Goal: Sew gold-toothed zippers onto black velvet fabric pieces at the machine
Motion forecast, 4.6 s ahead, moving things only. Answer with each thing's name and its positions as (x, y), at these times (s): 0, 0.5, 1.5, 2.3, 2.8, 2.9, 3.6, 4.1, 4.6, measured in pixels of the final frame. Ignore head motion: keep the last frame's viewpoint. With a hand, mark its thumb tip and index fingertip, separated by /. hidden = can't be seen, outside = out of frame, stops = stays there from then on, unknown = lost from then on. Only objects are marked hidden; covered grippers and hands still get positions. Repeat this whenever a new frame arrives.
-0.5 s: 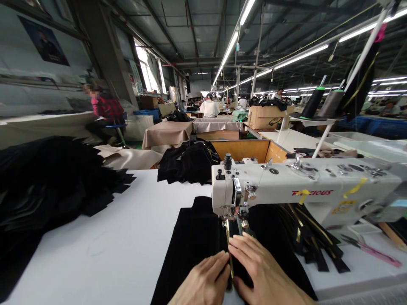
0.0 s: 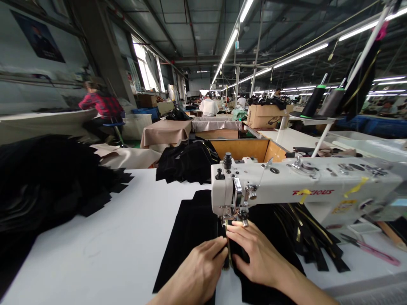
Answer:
black velvet piece with gold zipper: (225, 237) (223, 229) (221, 222) stops
left hand: (222, 261)/(234, 258) (220, 246)/(232, 246) (211, 243)/(227, 240) (207, 246)/(224, 243) (218, 250)/(227, 249) (218, 248)/(226, 250) (215, 236)/(222, 239) (219, 246)/(225, 250) (213, 246)/(224, 251)
right hand: (237, 256)/(225, 237) (237, 249)/(226, 238) (236, 239)/(226, 226) (236, 244)/(225, 242) (242, 229)/(235, 234) (242, 230)/(234, 235) (229, 237)/(225, 238) (229, 233)/(227, 238) (239, 239)/(230, 241)

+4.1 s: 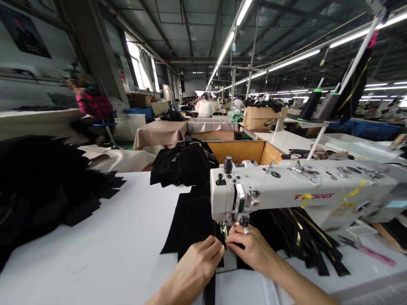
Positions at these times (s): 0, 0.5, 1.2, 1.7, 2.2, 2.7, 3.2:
black velvet piece with gold zipper: (218, 225) (220, 227) (219, 227) (214, 218) (212, 217) stops
left hand: (219, 254)/(226, 259) (213, 255)/(224, 259) (220, 257)/(229, 258) (219, 243)/(228, 244) (218, 239)/(227, 240) (218, 238)/(225, 239) (217, 239)/(223, 244)
right hand: (230, 240)/(227, 246) (240, 246)/(230, 249) (238, 249)/(229, 251) (238, 249)/(227, 235) (238, 247)/(228, 232) (235, 242)/(227, 231) (245, 229)/(239, 237)

